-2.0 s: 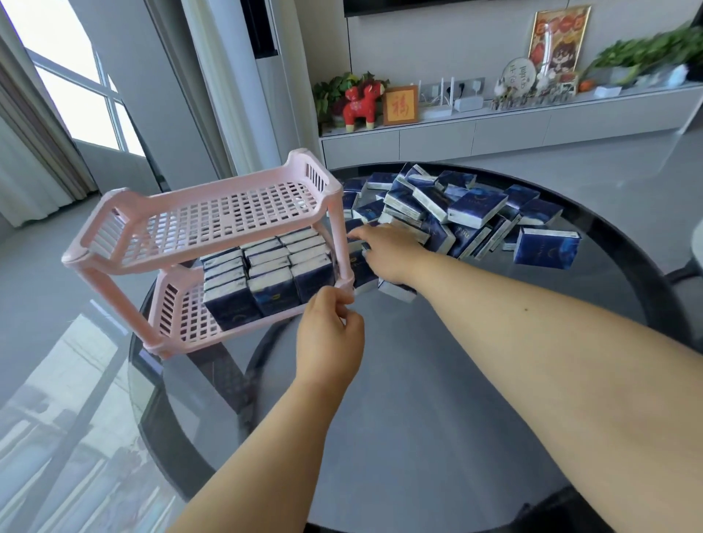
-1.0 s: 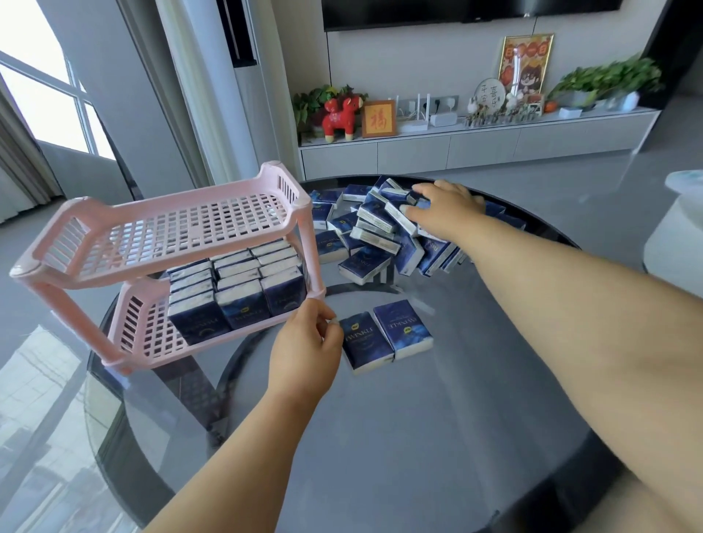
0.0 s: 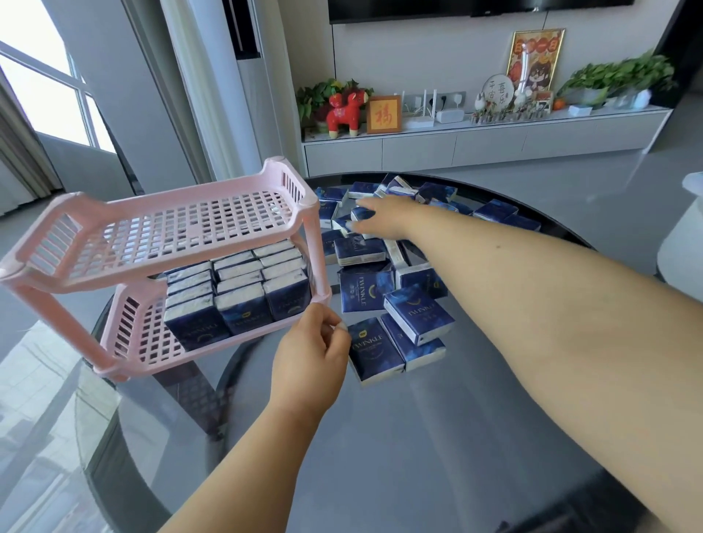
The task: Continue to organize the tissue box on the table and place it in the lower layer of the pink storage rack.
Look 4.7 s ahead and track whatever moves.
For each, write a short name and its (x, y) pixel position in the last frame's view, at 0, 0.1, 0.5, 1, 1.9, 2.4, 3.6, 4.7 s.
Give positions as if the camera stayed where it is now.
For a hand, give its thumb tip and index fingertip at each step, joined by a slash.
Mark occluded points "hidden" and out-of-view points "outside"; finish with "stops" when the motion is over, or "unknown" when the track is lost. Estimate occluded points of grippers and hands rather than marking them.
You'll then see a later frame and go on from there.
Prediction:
blue tissue pack: (362, 214) (353, 225) (360, 265) (363, 333) (262, 464) (249, 476) (167, 451) (159, 437)
blue tissue pack: (365, 288) (365, 288) (365, 288) (365, 288) (386, 398) (293, 504) (202, 459) (178, 450)
blue tissue pack: hidden hidden hidden (374, 383) (374, 383) (374, 383) (236, 509) (193, 499)
left hand: (336, 324)/(342, 329) (336, 324)/(342, 329) (338, 325)/(334, 316) (347, 352)/(332, 340) (259, 457)/(237, 446) (209, 454)/(233, 462) (187, 452)/(180, 432) (227, 508)/(180, 445)
right hand: (349, 223)/(360, 205) (341, 233)/(351, 214) (348, 274)/(346, 259) (353, 340)/(345, 315) (402, 409)/(385, 381) (298, 493)/(280, 472) (268, 481)/(258, 459) (195, 462)/(203, 408)

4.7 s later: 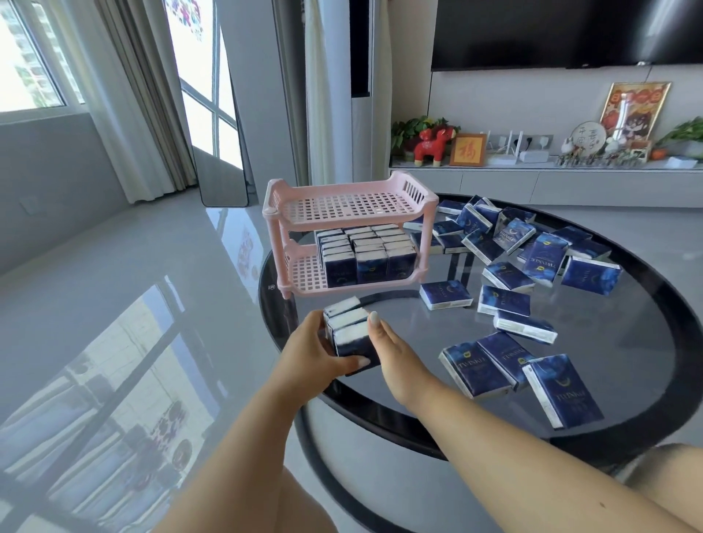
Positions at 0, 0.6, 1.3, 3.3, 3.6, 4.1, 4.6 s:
blue tissue pack: (342, 309) (235, 268) (260, 221) (302, 234) stops
blue tissue pack: (347, 321) (240, 279) (265, 228) (304, 239) stops
blue tissue pack: (356, 345) (250, 296) (280, 240) (306, 252) stops
left hand: (367, 363)/(342, 324) (255, 309)/(239, 279) (281, 254)/(269, 236) (310, 248)/(295, 224) (293, 253)/(274, 229) (266, 296)/(243, 284) (413, 334)/(399, 321)
right hand: (372, 314)/(356, 307) (318, 293)/(319, 283) (310, 304)/(313, 285) (309, 307)/(314, 294) (311, 307)/(316, 295) (315, 325)/(320, 313) (458, 320)/(464, 308)

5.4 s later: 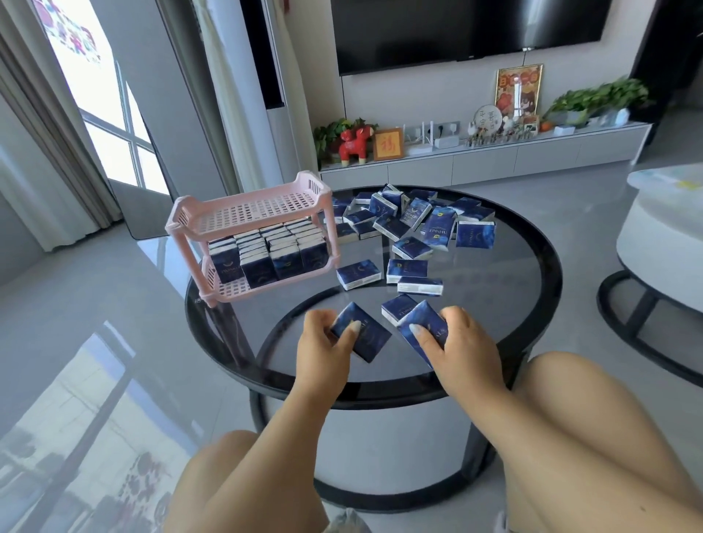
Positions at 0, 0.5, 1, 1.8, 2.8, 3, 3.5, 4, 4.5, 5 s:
blue tissue pack: (362, 330) (350, 324) (357, 325) (324, 315) (320, 306) (294, 291) (229, 271) (204, 268) (214, 263) (217, 265)
blue tissue pack: (399, 308) (399, 308) (399, 308) (379, 337) (340, 329) (313, 316) (247, 286) (221, 285) (228, 277) (230, 276)
blue tissue pack: (424, 327) (387, 345) (372, 345) (336, 330) (329, 316) (303, 302) (237, 277) (212, 274) (221, 268) (223, 269)
left hand: (356, 320)/(339, 315) (337, 330)/(349, 304) (369, 361)/(348, 324) (325, 344)/(312, 312) (343, 348)/(323, 317) (309, 337)/(298, 303) (197, 277)/(215, 281) (166, 273)/(199, 269) (174, 275)/(205, 272) (179, 279)/(207, 275)
right hand: (417, 324)/(441, 328) (383, 346)/(384, 320) (384, 320)/(384, 306) (390, 334)/(381, 317) (339, 336)/(340, 280) (312, 328)/(311, 268) (243, 291)/(245, 243) (218, 292)/(206, 248) (223, 275)/(212, 240) (233, 262)/(218, 233)

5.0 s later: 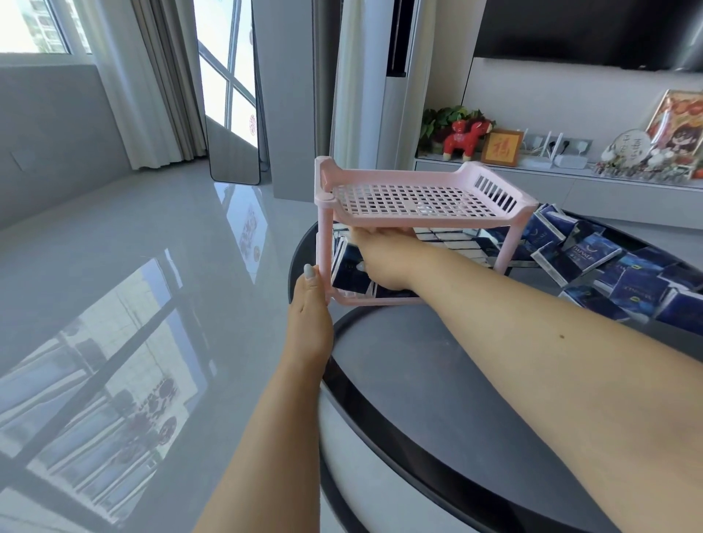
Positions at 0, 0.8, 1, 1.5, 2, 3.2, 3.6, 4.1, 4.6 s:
blue tissue pack: (636, 381) (636, 381) (636, 381) (636, 381) (636, 381) (506, 363) (454, 344) (382, 269) (356, 275)
left hand: (306, 267)/(333, 268) (307, 266)/(337, 271) (307, 267)/(334, 267) (308, 267)/(334, 266) (309, 263)/(319, 273) (467, 334)/(466, 354) (406, 320)/(410, 333) (338, 308)/(323, 266) (334, 302)/(331, 269)
right hand: (365, 258)/(353, 215) (347, 277)/(357, 248) (346, 271)/(361, 246) (344, 279)/(333, 243) (360, 287)/(366, 248) (482, 365)/(507, 359) (420, 361)/(443, 338) (377, 278)/(382, 246) (364, 275)/(368, 261)

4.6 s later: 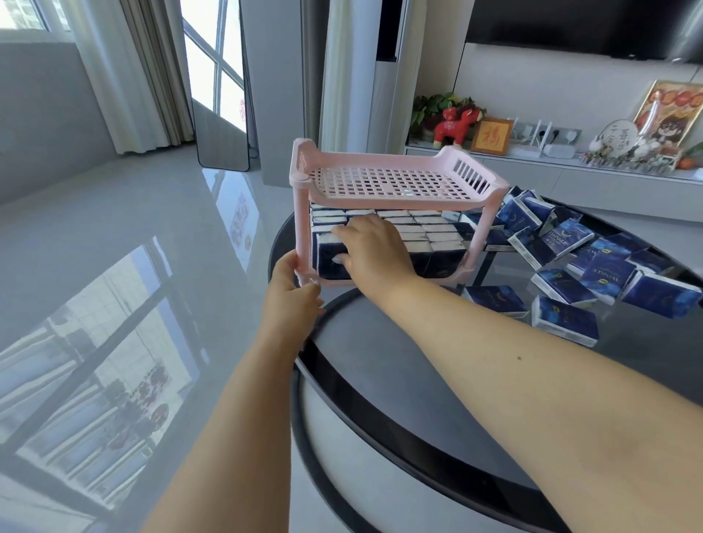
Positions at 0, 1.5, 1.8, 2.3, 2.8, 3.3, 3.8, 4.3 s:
blue tissue pack: (495, 300) (495, 300) (495, 300) (495, 300) (495, 300) (517, 297) (512, 300) (502, 307)
blue tissue pack: (565, 320) (565, 320) (565, 320) (578, 318) (624, 312) stops
blue tissue pack: (660, 295) (660, 295) (660, 295) (660, 295) (660, 295) (617, 291) (615, 283) (615, 283)
blue tissue pack: (605, 274) (605, 274) (605, 274) (605, 274) (605, 274) (605, 274) (605, 274) (584, 296)
blue tissue pack: (567, 236) (567, 236) (567, 236) (567, 236) (567, 236) (567, 236) (559, 237) (553, 269)
left hand: (310, 282)/(308, 250) (309, 271)/(296, 255) (372, 276)/(370, 260) (496, 332)/(480, 292) (523, 328)/(521, 304) (577, 322)/(536, 289) (558, 301)/(530, 283) (552, 298)/(519, 271)
right hand: (341, 256)/(346, 242) (339, 259)/(342, 221) (449, 275)/(453, 261) (569, 313)/(577, 303) (614, 291)/(612, 289) (614, 259)/(615, 251) (559, 223)/(559, 221) (541, 269)/(536, 260)

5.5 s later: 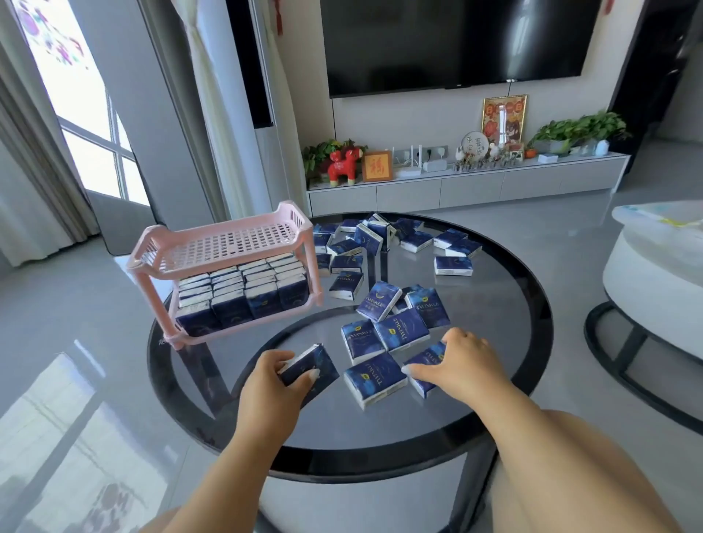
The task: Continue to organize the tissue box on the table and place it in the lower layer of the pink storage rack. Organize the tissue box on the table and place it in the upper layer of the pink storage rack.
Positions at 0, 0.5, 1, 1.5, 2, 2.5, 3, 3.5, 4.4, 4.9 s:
blue tissue pack: (309, 371) (299, 383) (297, 380) (323, 372) (330, 372) (327, 373) (331, 359) (331, 350) (235, 191) (264, 199)
blue tissue pack: (376, 377) (376, 377) (359, 375) (341, 393) (342, 394) (346, 398) (328, 377) (325, 368) (226, 184) (258, 191)
blue tissue pack: (426, 367) (376, 382) (344, 430) (344, 430) (344, 430) (334, 425) (328, 401) (327, 393) (236, 202) (262, 205)
left hand: (316, 369)/(293, 356) (291, 375)/(288, 373) (288, 372)/(284, 368) (305, 370)/(317, 363) (354, 473)/(331, 348) (350, 427)/(336, 356) (355, 407)/(336, 365) (360, 405)/(327, 355) (264, 228)/(234, 199) (279, 232)/(260, 208)
right hand: (402, 363)/(444, 342) (367, 351)/(389, 359) (347, 388)/(373, 358) (338, 407)/(350, 379) (337, 401)/(347, 382) (354, 425)/(344, 376) (352, 373)/(364, 340) (354, 365)/(346, 337) (297, 208)/(296, 208) (288, 222)/(287, 215)

